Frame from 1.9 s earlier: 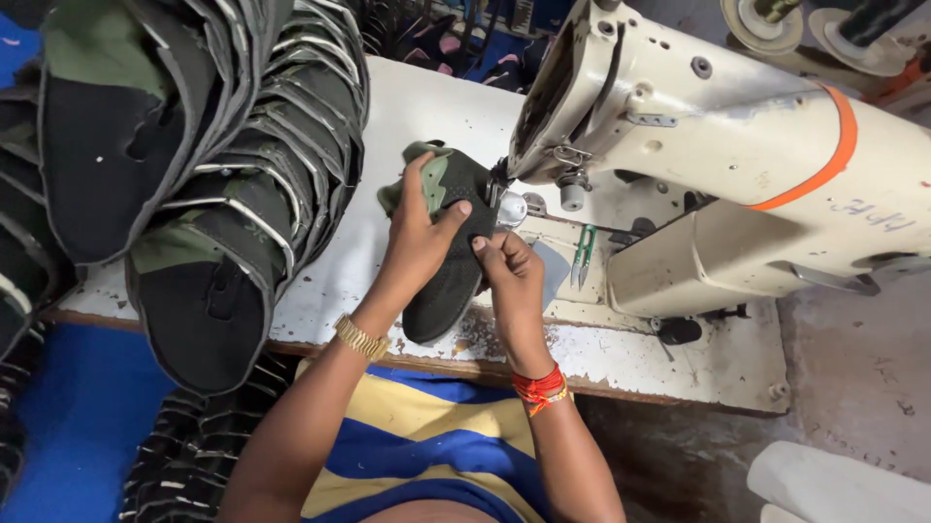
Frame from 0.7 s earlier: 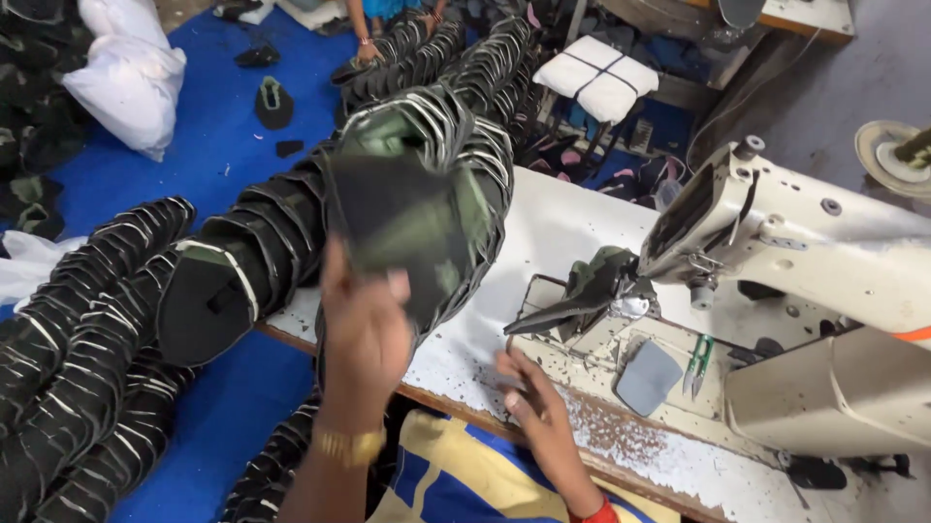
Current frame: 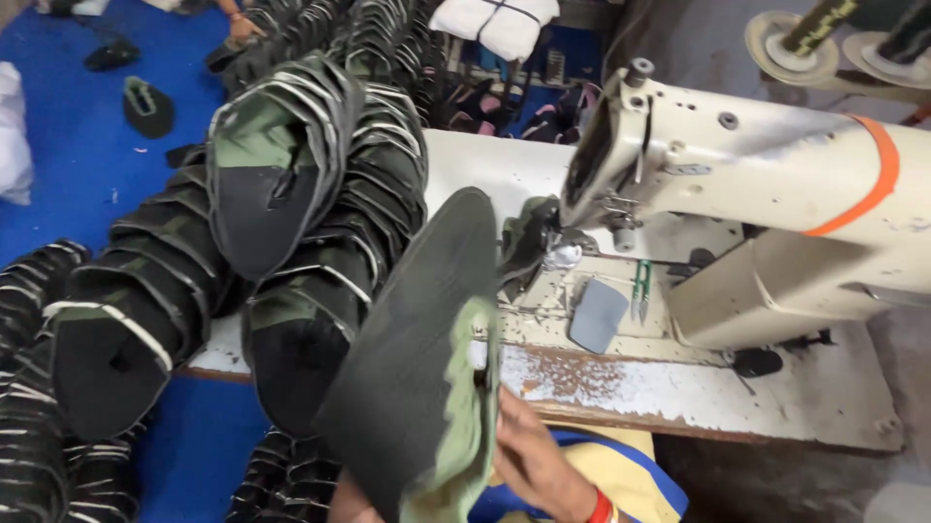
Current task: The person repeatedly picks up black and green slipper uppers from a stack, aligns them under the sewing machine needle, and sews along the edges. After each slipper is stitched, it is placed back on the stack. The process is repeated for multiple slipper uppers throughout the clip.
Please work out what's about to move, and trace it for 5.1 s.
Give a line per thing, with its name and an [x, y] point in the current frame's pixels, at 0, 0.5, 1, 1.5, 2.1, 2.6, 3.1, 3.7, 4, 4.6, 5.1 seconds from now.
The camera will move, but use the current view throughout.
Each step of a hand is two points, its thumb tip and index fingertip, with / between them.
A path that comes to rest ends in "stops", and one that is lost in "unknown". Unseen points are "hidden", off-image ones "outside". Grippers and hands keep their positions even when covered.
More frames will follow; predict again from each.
black and green slipper upper: [527, 241] [527, 241] [527, 241] [527, 241] [532, 153] [561, 127] hidden hidden hidden hidden hidden
black and green slipper upper: [422, 370] [475, 316] [492, 263] [512, 286] [510, 256] [506, 280] [487, 308] [495, 267] [487, 264] [485, 292] [503, 255]
right hand: [484, 436]/[464, 395] [514, 362]/[519, 359] [550, 294]/[544, 294] [539, 295]/[536, 294] [620, 201]/[620, 188] [616, 264]/[596, 278] [497, 374]/[491, 371] [509, 308]/[499, 294] [520, 297]/[517, 307] [519, 306]/[523, 331] [502, 356]/[505, 361]

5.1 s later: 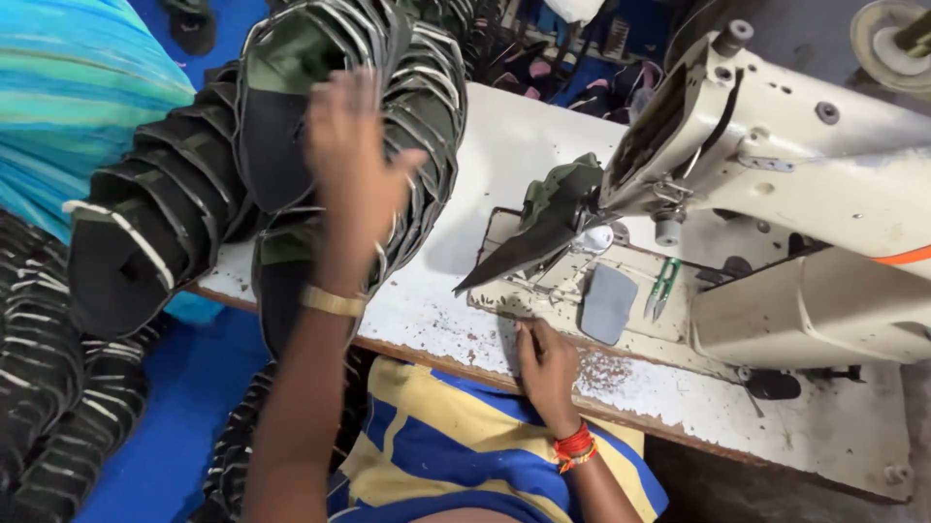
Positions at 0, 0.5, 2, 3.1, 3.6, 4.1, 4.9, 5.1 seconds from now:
black and green slipper upper: [288, 116] [325, 116] [551, 229] [548, 261] [535, 270] [536, 235] [524, 238] [550, 231]
left hand: [423, 156]/[365, 72] [218, 156]/[244, 137] [553, 271]/[558, 216] [549, 283]/[561, 234] [554, 243]/[566, 204] [542, 176]/[540, 163] [563, 193]/[556, 153] [565, 194]/[567, 132]
right hand: [522, 328]/[524, 333] [534, 348]/[538, 332] [579, 253]/[582, 245] [690, 208]/[692, 202] [519, 337]/[515, 323] [560, 267]/[553, 277] [551, 272]/[535, 297] [536, 302]/[533, 312]

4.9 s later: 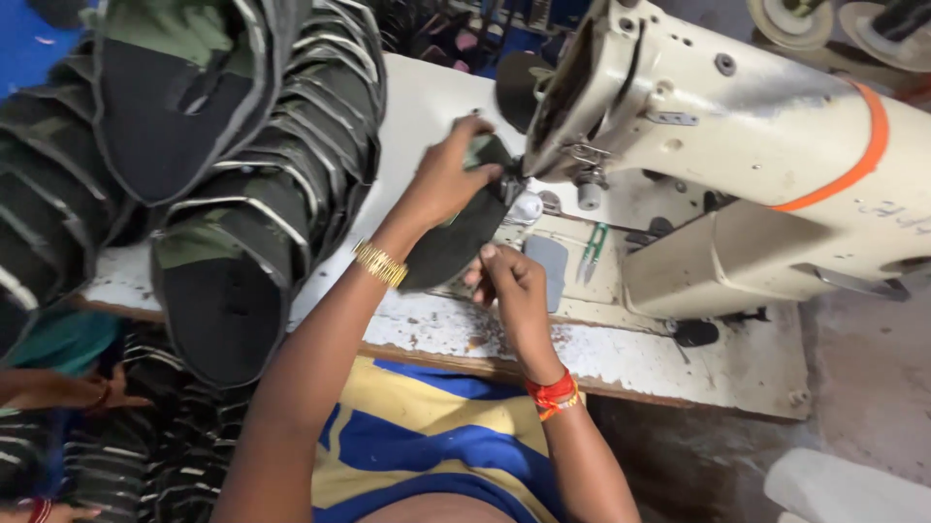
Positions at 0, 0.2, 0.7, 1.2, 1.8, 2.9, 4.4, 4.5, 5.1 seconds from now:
black and green slipper upper: [458, 218] [485, 209] [485, 209] [485, 209] [485, 209] [485, 209] hidden [534, 61] hidden
black and green slipper upper with white edge: [15, 312] [15, 312] outside outside [77, 236] [454, 244] [490, 240] [491, 224] [474, 243]
left hand: [494, 168]/[483, 127] [496, 169]/[491, 105] outside outside [158, 405]/[97, 348] [495, 308]/[486, 251] [492, 252]/[499, 210] [496, 254]/[502, 209] [475, 262]/[485, 203]
right hand: [488, 251]/[475, 277] [477, 283]/[475, 293] [467, 305]/[475, 313] [464, 306]/[474, 313] [426, 370]/[413, 330] [510, 277]/[503, 263] [545, 163]/[539, 152] [553, 156]/[545, 145] [465, 310]/[463, 290]

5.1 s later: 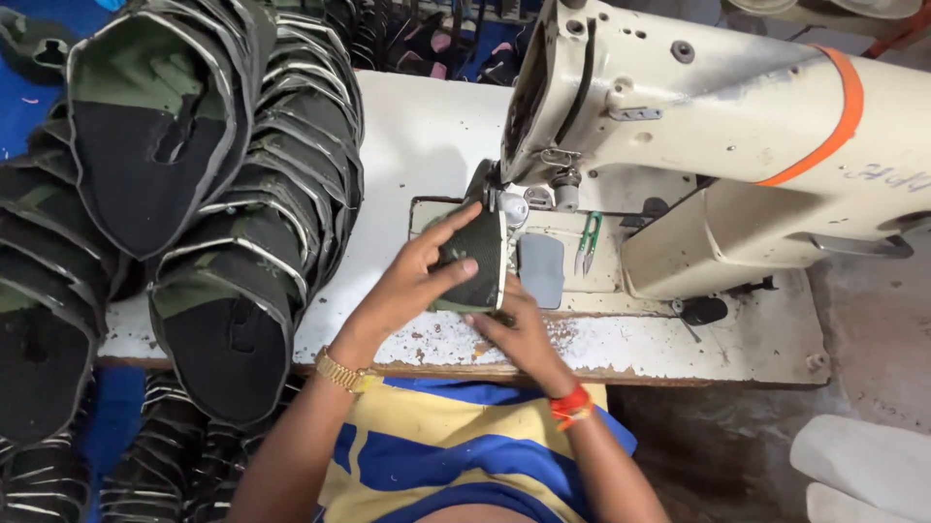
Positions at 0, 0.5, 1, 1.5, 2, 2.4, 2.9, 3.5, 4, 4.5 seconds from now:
black and green slipper upper with white edge: [470, 250] [454, 253] [454, 235] [455, 271] [465, 226] stops
black and green slipper upper: [148, 128] [148, 128] [148, 128] [148, 128] [148, 128] [148, 128] [144, 147] [411, 478] [443, 332] [459, 259]
left hand: [473, 268]/[477, 208] [471, 191]/[462, 149] [403, 204]/[416, 181] [455, 219]/[434, 188] [454, 184]/[425, 117] [212, 191]/[210, 186] [264, 176]/[209, 112] [330, 448]/[358, 439] [477, 443]/[410, 373] [514, 320]/[473, 252]
right hand: [470, 317]/[466, 297] [462, 314]/[457, 302] [487, 255]/[480, 261] [496, 249]/[487, 261] [483, 307]/[482, 313] [484, 316]/[483, 312] [483, 314]/[481, 310] [439, 448]/[437, 371] [497, 340]/[486, 331] [510, 260]/[500, 255]

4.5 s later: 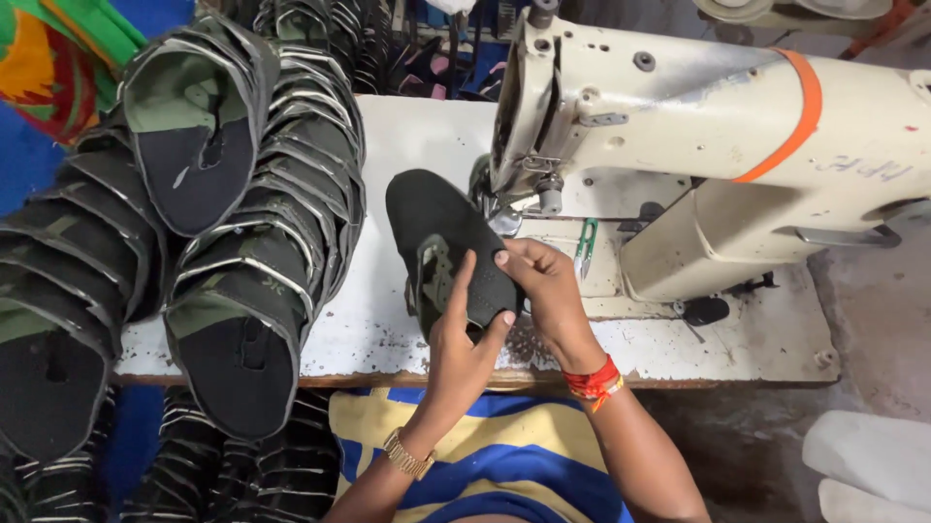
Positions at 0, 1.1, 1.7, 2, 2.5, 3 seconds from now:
black and green slipper upper: [448, 254] [451, 235] [449, 243] [460, 233] [455, 246] [455, 246]
left hand: [506, 312]/[463, 249] [455, 254]/[465, 216] [457, 244]/[465, 209] [465, 237]/[470, 199] [445, 310]/[412, 261] [410, 482]/[403, 446]
right hand: [500, 256]/[491, 251] [579, 178]/[580, 174] [546, 160]/[556, 131] [532, 106]/[543, 75] [636, 166]/[645, 149] [507, 359]/[496, 348]

